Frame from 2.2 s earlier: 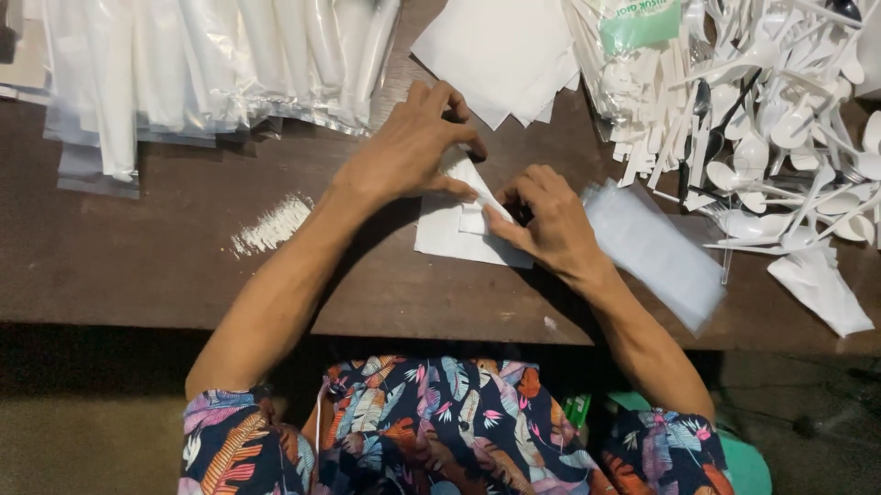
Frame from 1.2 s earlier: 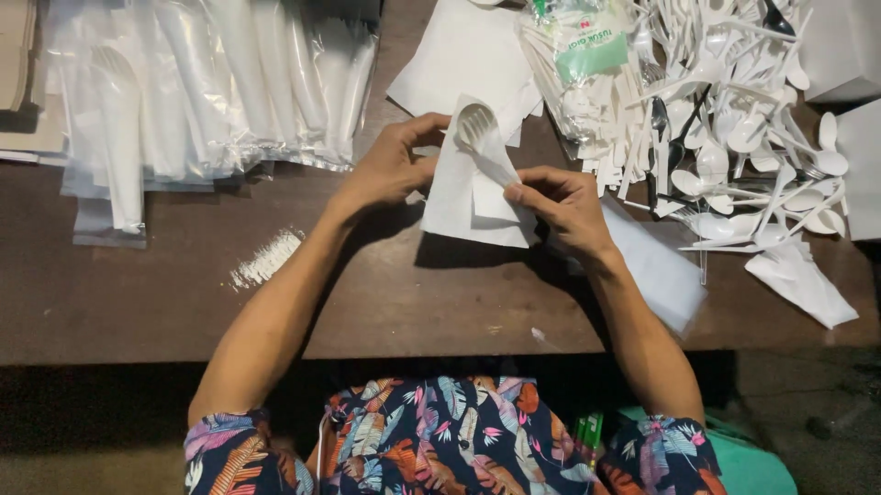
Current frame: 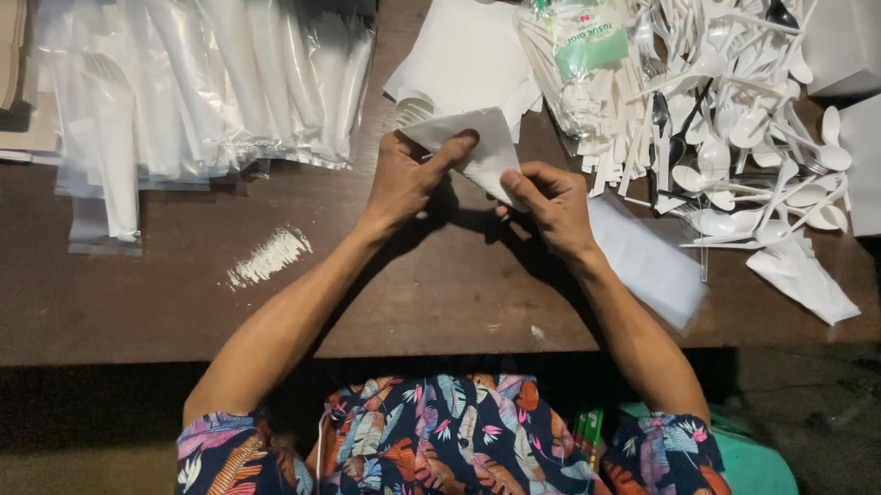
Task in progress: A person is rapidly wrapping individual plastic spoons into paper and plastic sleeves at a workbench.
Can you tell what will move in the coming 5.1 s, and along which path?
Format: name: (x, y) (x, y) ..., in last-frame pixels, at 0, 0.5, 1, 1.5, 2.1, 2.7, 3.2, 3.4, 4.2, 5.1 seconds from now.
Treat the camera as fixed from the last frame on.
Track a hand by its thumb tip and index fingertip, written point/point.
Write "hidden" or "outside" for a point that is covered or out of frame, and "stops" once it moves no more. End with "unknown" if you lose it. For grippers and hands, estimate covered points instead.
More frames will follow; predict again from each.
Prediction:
white paper napkin: (476, 148) (495, 182) (499, 205) (482, 163) (472, 174) (516, 166) (497, 182) (479, 190) (494, 185) (503, 185)
white plastic spoon and fork pair: (412, 111) (458, 145) (471, 150) (448, 132) (462, 138) (558, 128) (568, 160) (540, 182) (530, 190) (535, 191)
left hand: (471, 143)/(461, 129) (497, 190)/(490, 169) (505, 199)/(492, 170) (492, 175)/(470, 138) (500, 184)/(466, 141) (505, 210)/(499, 160) (474, 227)/(477, 202) (446, 215)/(447, 193) (484, 201)/(478, 194) (488, 204)/(479, 193)
right hand: (495, 175)/(490, 182) (494, 187)/(557, 122) (520, 155)/(515, 158) (493, 192)/(508, 164) (481, 205)/(492, 165) (512, 183)/(527, 151) (536, 162)/(551, 150) (511, 179)/(519, 161) (497, 183)/(500, 178) (503, 194)/(506, 191)

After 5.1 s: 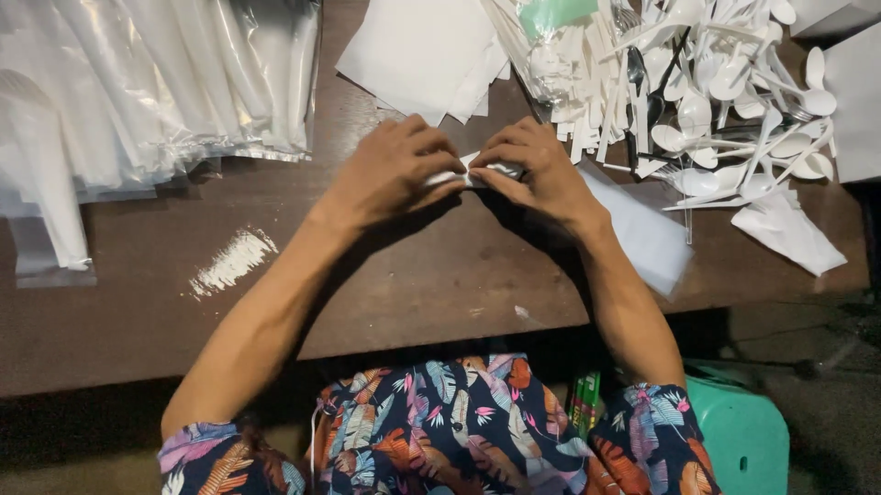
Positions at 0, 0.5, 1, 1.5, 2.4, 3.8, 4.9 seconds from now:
white paper napkin: (469, 168) (474, 171) (432, 186) (432, 186) (432, 186) (432, 176) (492, 131)
clear plastic sleeve: (640, 234) (598, 217) (599, 202) (387, 139) (394, 164) (355, 161) (326, 144)
left hand: (461, 185)/(451, 175) (466, 184)/(459, 174) (484, 197)/(477, 128) (404, 99)/(370, 57) (437, 157)/(424, 139) (414, 141)/(409, 134) (383, 116)/(374, 105)
right hand: (476, 174)/(479, 170) (611, 208)/(618, 181) (614, 178)/(631, 154) (490, 169)/(481, 113) (463, 150)/(463, 153) (482, 182)/(478, 164) (546, 154)/(539, 127)

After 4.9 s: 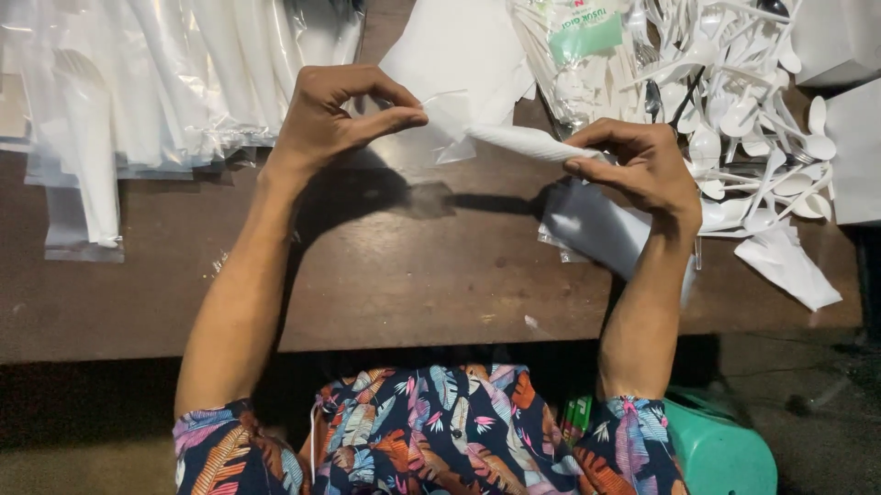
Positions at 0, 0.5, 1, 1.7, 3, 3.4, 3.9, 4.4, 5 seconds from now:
white paper napkin: (530, 142) (485, 170) (467, 182) (475, 146) (421, 175) (428, 182) (421, 186) (428, 195) (436, 202)
white plastic spoon and fork pair: hidden hidden hidden (538, 129) (472, 159) (476, 164) (481, 161) (488, 168) (496, 168)
clear plastic sleeve: (413, 131) (413, 153) (437, 184) (433, 158) (436, 162) (440, 169) (435, 175) (437, 185) (443, 192)
paper-wrapped toothpick: hidden hidden hidden hidden hidden (615, 151) (640, 85) (533, 130) (490, 141)
left hand: (425, 120)/(418, 110) (441, 168)/(448, 124) (451, 196)/(442, 174) (449, 158)/(453, 112) (462, 161)/(465, 129) (465, 166)/(469, 131) (466, 163)/(469, 123) (473, 171)/(476, 131) (485, 172)/(483, 130)
right hand: (569, 170)/(564, 144) (526, 188)/(517, 165) (505, 194)/(497, 183) (526, 141)/(538, 120) (532, 133)/(533, 128) (616, 139)/(621, 129) (685, 94)/(689, 75) (545, 127)/(547, 114) (519, 129)/(525, 126)

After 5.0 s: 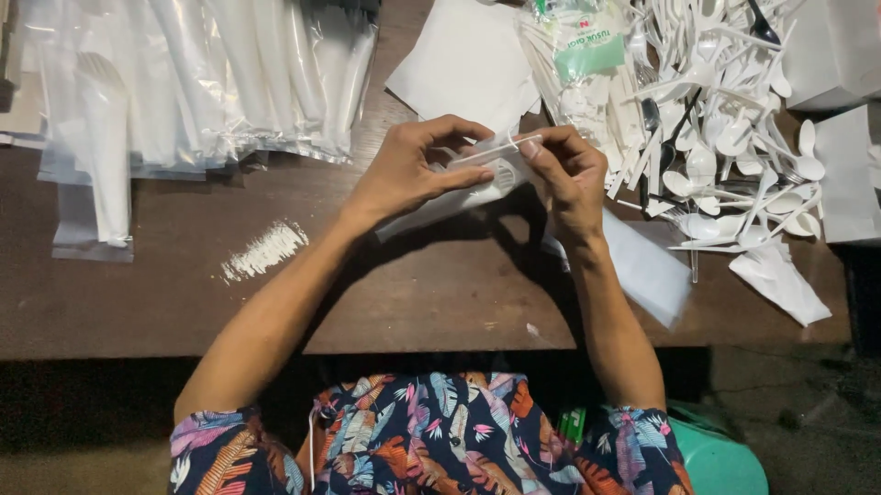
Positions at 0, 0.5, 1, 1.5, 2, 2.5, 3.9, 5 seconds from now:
white paper napkin: (447, 205) (447, 206) (448, 201) (480, 178) (517, 162) (510, 163) (494, 144) (146, 207)
white plastic spoon and fork pair: (501, 176) (503, 175) (505, 173) (530, 134) hidden hidden (524, 83) (139, 150)
clear plastic sleeve: (449, 198) (448, 199) (450, 194) (482, 161) (512, 155) (506, 156) (483, 145) (129, 222)
left hand: (490, 180)/(489, 139) (493, 179)/(493, 142) (489, 172)/(488, 135) (496, 168)/(494, 112) (486, 199)/(495, 162) (501, 189)/(487, 161) (469, 190)/(444, 205) (163, 206)/(89, 186)
right hand: (523, 139)/(529, 136) (507, 159)/(506, 155) (536, 151)/(505, 140) (520, 145)/(536, 120) (551, 140)/(556, 124) (536, 151)/(534, 141) (527, 78)/(533, 66) (386, 132)/(374, 108)

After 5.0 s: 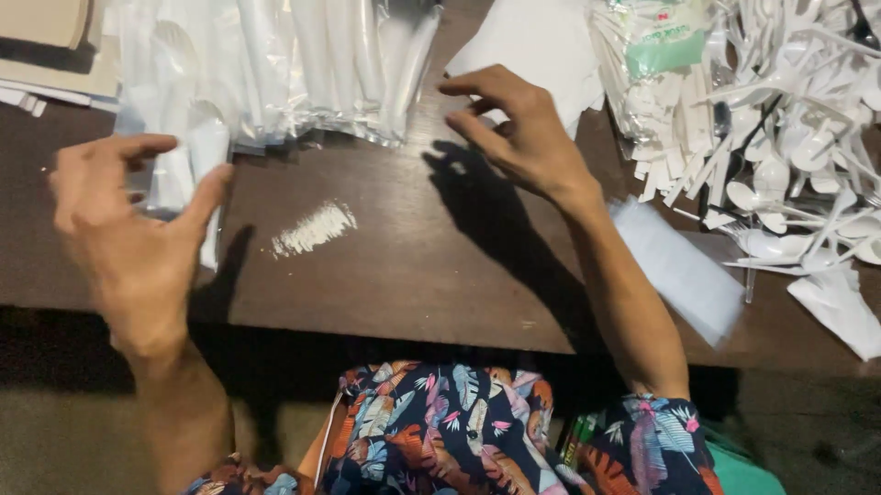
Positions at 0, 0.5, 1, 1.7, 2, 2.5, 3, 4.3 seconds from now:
white paper napkin: (530, 48) (548, 58) (554, 124) (523, 235) (522, 238) (516, 242) stops
left hand: (223, 173)/(158, 148) (537, 151)/(520, 124) (532, 214)/(525, 187) (510, 269)/(541, 189) (493, 289)/(533, 186) (610, 190)/(633, 154) (711, 91)/(712, 92) (547, 229)/(537, 192)
right hand: (449, 115)/(438, 90) (617, 129)/(627, 110) (572, 146)/(572, 134) (515, 259)/(539, 193) (518, 270)/(534, 197) (820, 153)/(831, 145) (811, 133)/(823, 138) (540, 174)/(563, 154)

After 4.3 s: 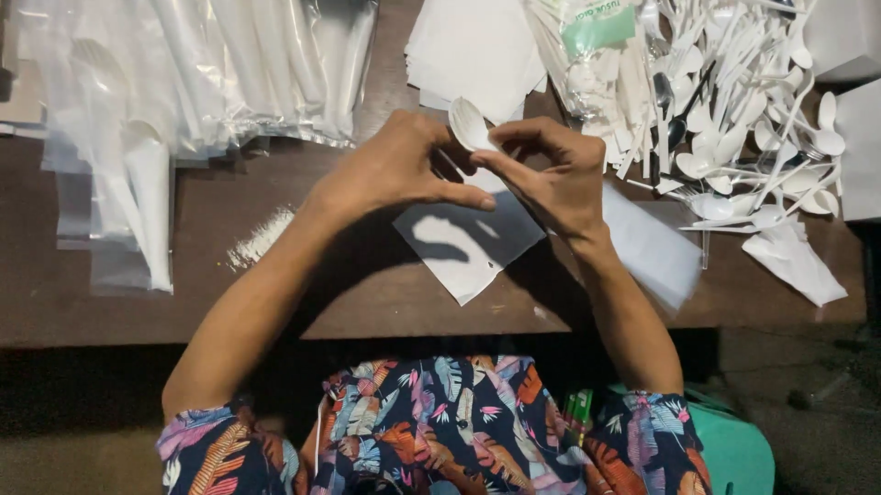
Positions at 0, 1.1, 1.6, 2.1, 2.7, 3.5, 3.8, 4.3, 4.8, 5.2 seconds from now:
white paper napkin: (468, 237) (468, 237) (468, 237) (458, 202) (455, 192) (474, 195) (475, 196) (484, 213) (475, 235) (476, 238)
white plastic spoon and fork pair: (475, 132) (447, 226) (437, 224) (433, 221) (419, 203) hidden hidden hidden hidden hidden
left hand: (486, 209)/(475, 174) (411, 227)/(406, 218) (420, 223)/(405, 213) (413, 217)/(402, 213) (405, 190)/(408, 183) (463, 228)/(452, 220) (460, 228)/(454, 222) (459, 224)/(444, 221) (454, 242)/(464, 206) (456, 224)/(456, 226)
right hand: (475, 156)/(493, 134) (479, 177)/(485, 159) (460, 305)/(462, 270) (475, 234)/(475, 231) (472, 202)/(468, 191) (488, 189)/(483, 179) (483, 177)/(488, 168) (501, 222)/(514, 191) (491, 249)/(485, 236) (483, 232)/(484, 206)

